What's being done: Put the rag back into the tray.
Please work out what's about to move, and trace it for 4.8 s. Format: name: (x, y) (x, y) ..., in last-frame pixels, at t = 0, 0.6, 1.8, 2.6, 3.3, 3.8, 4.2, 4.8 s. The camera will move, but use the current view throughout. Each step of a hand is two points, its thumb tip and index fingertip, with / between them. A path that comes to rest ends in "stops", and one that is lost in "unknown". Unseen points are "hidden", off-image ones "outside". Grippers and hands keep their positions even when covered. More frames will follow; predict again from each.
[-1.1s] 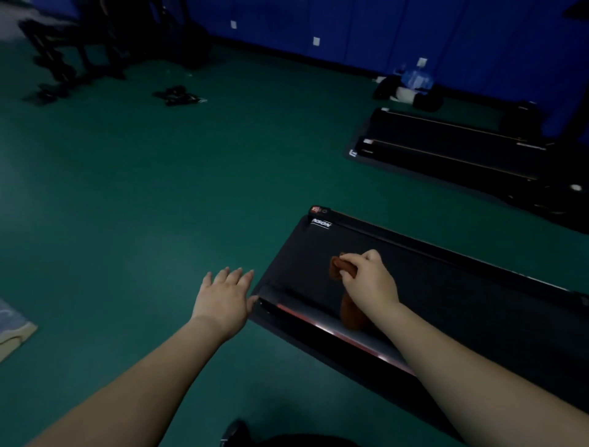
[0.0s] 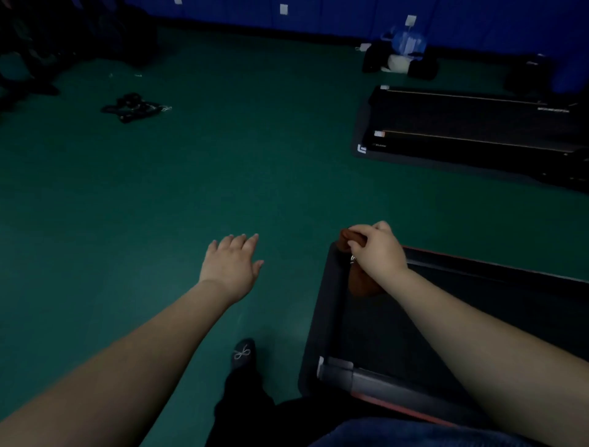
reddish-brown rag: (357, 265) (368, 175) (475, 88) outside outside outside outside outside
left hand: (261, 257)/(254, 228) (305, 139)/(310, 123) (451, 58)/(460, 56) outside outside outside outside outside
right hand: (351, 238)/(352, 225) (373, 154)/(380, 148) (492, 75)/(504, 75) outside outside outside outside outside

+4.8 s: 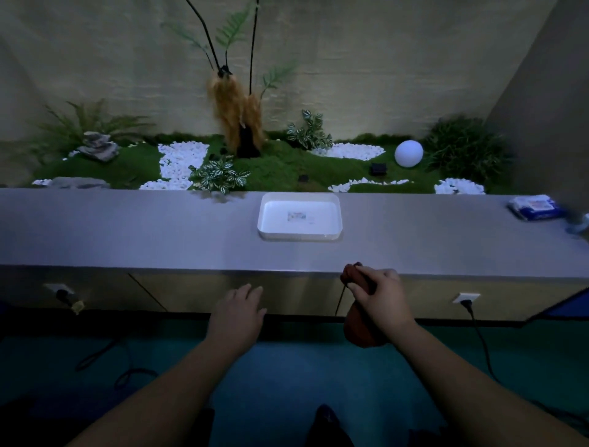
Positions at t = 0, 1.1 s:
reddish-brown rag: (361, 309) (315, 206)
left hand: (264, 306)/(259, 284) (271, 227)/(270, 214)
right hand: (350, 285)/(357, 264) (312, 198)/(319, 189)

